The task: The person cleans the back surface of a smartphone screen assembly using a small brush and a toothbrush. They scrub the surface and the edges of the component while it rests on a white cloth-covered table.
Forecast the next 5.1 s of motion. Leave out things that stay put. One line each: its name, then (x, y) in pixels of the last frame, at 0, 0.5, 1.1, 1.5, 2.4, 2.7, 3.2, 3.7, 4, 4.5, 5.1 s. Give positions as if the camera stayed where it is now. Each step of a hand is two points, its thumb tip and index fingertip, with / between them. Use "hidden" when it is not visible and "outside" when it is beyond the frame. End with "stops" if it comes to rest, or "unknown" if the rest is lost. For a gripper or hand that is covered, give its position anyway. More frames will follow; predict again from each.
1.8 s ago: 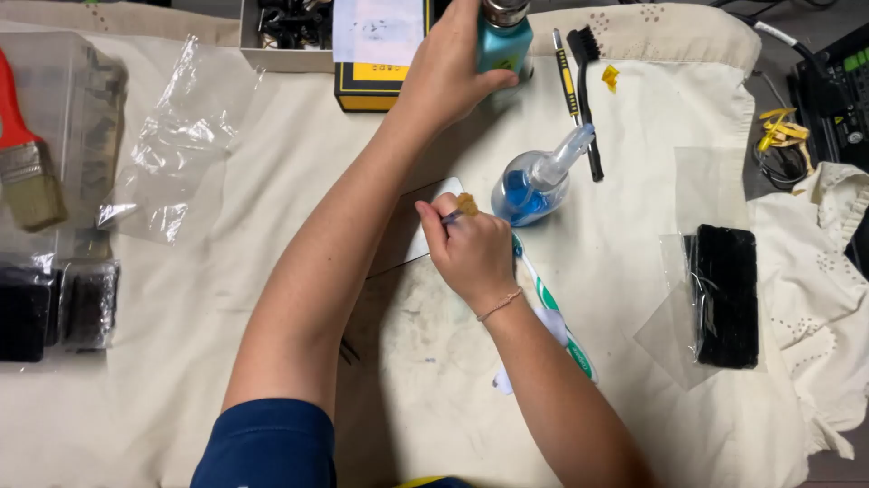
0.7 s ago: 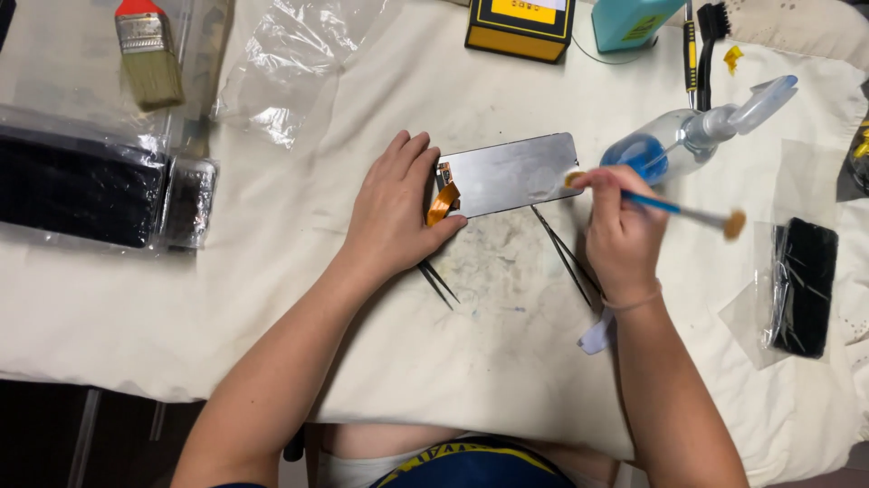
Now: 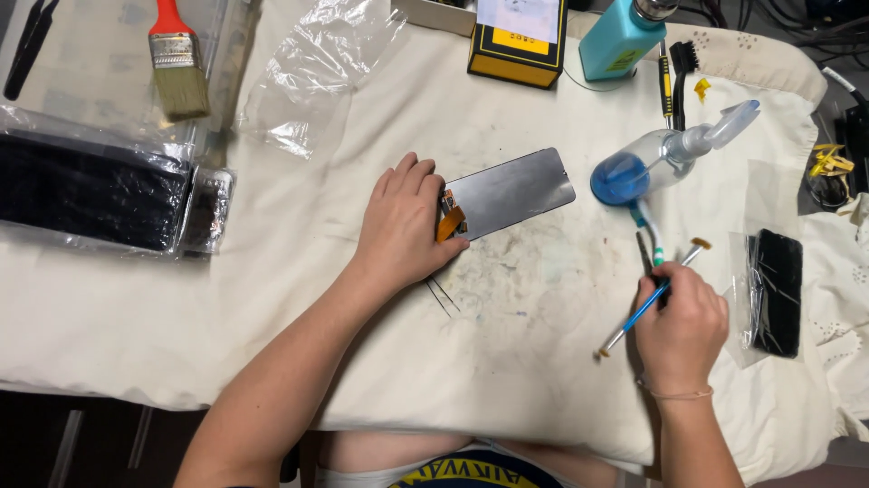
blue double-ended small brush: (649, 301) (609, 156) (611, 145) (590, 152) (560, 158) (543, 162) (526, 177) (497, 200) (502, 201) (523, 193) (522, 211)
green and white toothbrush: (657, 255) (670, 267) stops
smartphone screen assembly with orange flex cable: (505, 194) (506, 209) (504, 214) (503, 216) (507, 218) (510, 214) (515, 214) (517, 211) (518, 212) (515, 213) (508, 211)
left hand: (465, 244)/(436, 196) (478, 265)/(440, 203) (462, 261)/(432, 204) (475, 234)/(432, 210) (448, 235)/(403, 141) stops
right hand: (649, 283)/(660, 272) (578, 150)/(561, 153) (573, 151)/(556, 164) (545, 153)/(532, 162) (517, 168)/(506, 196) (503, 175)/(496, 206) (487, 184)/(476, 206) (456, 196)/(444, 204) (462, 198)/(447, 204) (486, 201)/(479, 218) (489, 214)/(478, 231)

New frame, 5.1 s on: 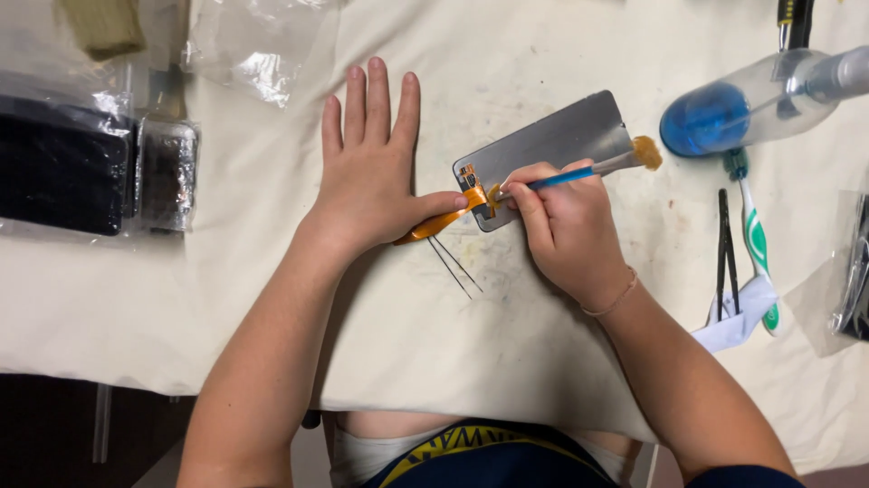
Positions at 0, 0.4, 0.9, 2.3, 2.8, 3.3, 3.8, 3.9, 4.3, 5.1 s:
blue double-ended small brush: (569, 176) (586, 202) (563, 220) (642, 165) (690, 144) (688, 139) (693, 124) (692, 125) (711, 151) (726, 133)
left hand: (470, 202)/(410, 75) (471, 202)/(411, 74) (467, 202)/(418, 78) (490, 235)/(457, 161) (487, 242)/(457, 169) (487, 241)/(459, 165) (488, 241)/(458, 165) (488, 240)/(458, 166) (489, 239)/(458, 162) (488, 236)/(459, 159)
right hand: (523, 181)/(508, 200) (537, 199)/(529, 211) (518, 214)/(503, 224) (594, 147)/(573, 147) (644, 126)/(615, 145) (651, 112)/(624, 112) (648, 101)/(614, 139) (647, 99)/(615, 144) (663, 129)/(628, 149) (665, 135)/(637, 152)

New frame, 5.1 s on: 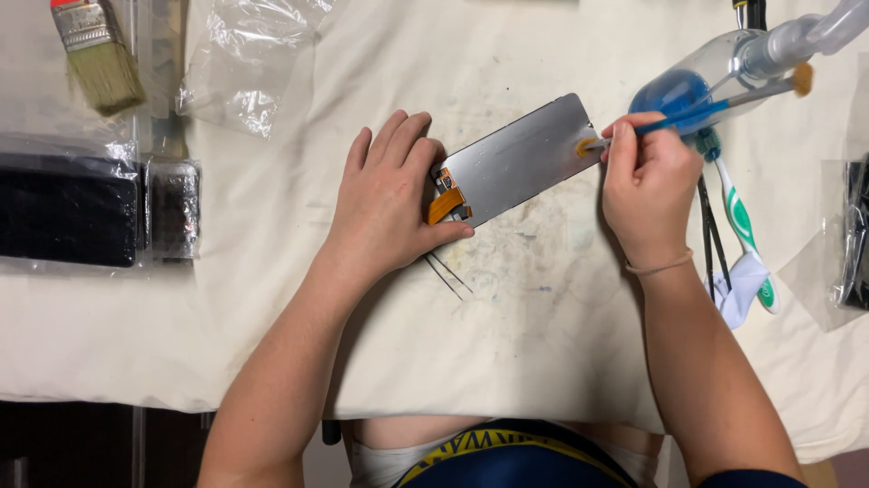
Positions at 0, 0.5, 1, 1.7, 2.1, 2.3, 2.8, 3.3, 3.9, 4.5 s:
blue double-ended small brush: (688, 117) (691, 115) (659, 127) (683, 133) (660, 143) (613, 160) (573, 180) (783, 210) (806, 149) (806, 149)
green and white toothbrush: (740, 218) (740, 218) (740, 218) (740, 218) (740, 218) (740, 218) (740, 218) (740, 218) (756, 201) (534, 219)
left hand: (471, 237)/(435, 167) (472, 239)/(436, 169) (471, 238)/(435, 169) (471, 237)/(435, 165) (471, 237)/(436, 167) (472, 238)/(435, 165) (472, 237)/(436, 167) (469, 236)/(435, 169) (475, 239)/(435, 168) (481, 229)/(428, 132)
right hand: (629, 124)/(606, 144) (626, 118)/(603, 143) (608, 114)/(591, 156) (633, 143)/(617, 158) (606, 150)/(590, 163) (565, 170)/(557, 190) (530, 184)/(521, 199) (718, 236)/(732, 294) (746, 209)/(765, 206) (531, 220)/(516, 187)

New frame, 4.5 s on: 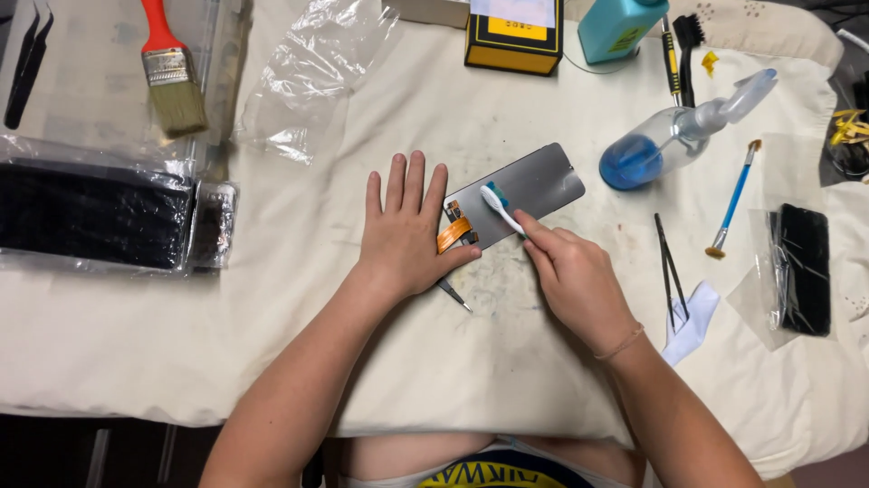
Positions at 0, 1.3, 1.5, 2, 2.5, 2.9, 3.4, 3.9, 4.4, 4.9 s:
green and white toothbrush: (530, 241) (541, 229) (578, 210) (580, 215) (568, 229) (593, 236) (580, 258) (607, 242) (596, 231) (578, 209)
right hand: (527, 242)/(514, 216) (537, 236)/(517, 188) (573, 210)/(559, 165) (572, 219)/(560, 174) (562, 233)/(547, 187) (586, 237)/(577, 188) (573, 262)/(560, 212) (598, 239)/(590, 194) (589, 230)/(575, 184) (568, 205)/(550, 161)

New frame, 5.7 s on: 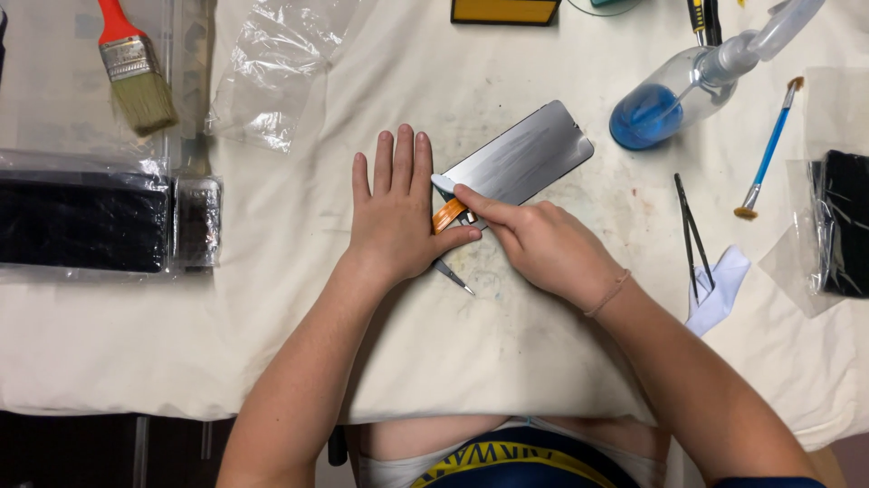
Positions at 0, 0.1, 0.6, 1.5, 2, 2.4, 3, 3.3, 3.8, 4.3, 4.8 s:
green and white toothbrush: (505, 217) (513, 210) (532, 277) (572, 240) (545, 242) (558, 215) (498, 233) (601, 168) (599, 196) (632, 208) (753, 154)
left hand: (482, 235)/(421, 140) (482, 235)/(422, 139) (464, 200)/(428, 138) stops
right hand: (500, 223)/(462, 198) (507, 217)/(472, 190) (527, 278)/(501, 232) (556, 252)/(526, 206) (542, 248)/(509, 204) (554, 219)/(528, 166) (499, 240)/(462, 196) (590, 163)/(578, 110) (599, 198)/(579, 144) (622, 199)/(608, 150) (764, 136)/(760, 169)

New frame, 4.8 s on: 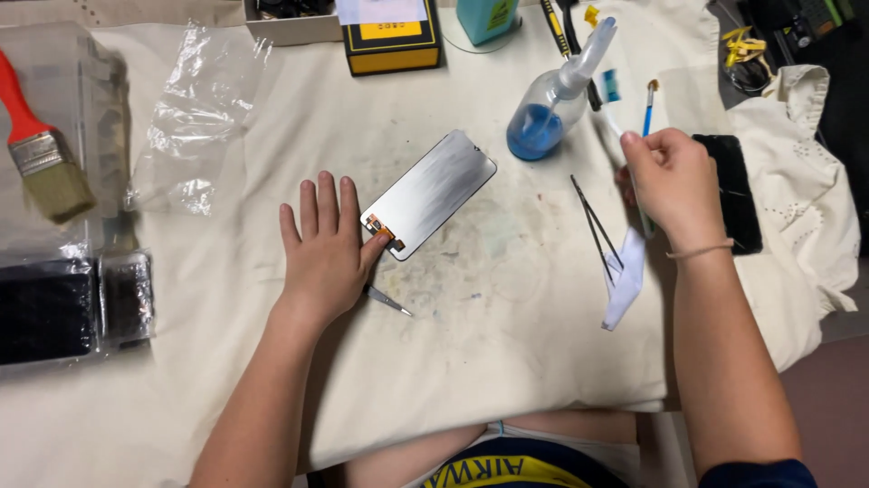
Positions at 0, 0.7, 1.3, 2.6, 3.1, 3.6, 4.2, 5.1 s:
blue double-ended small brush: (646, 133) (690, 158) (410, 183) (454, 155) (459, 154) (478, 136) (486, 125) (521, 147)
right hand: (627, 137)/(633, 164) (651, 126)/(663, 141) (380, 191)/(387, 203) (410, 168)/(417, 190) (413, 159)/(415, 177) (432, 139)/(431, 155) (453, 133)/(452, 154) (488, 143)/(486, 171)

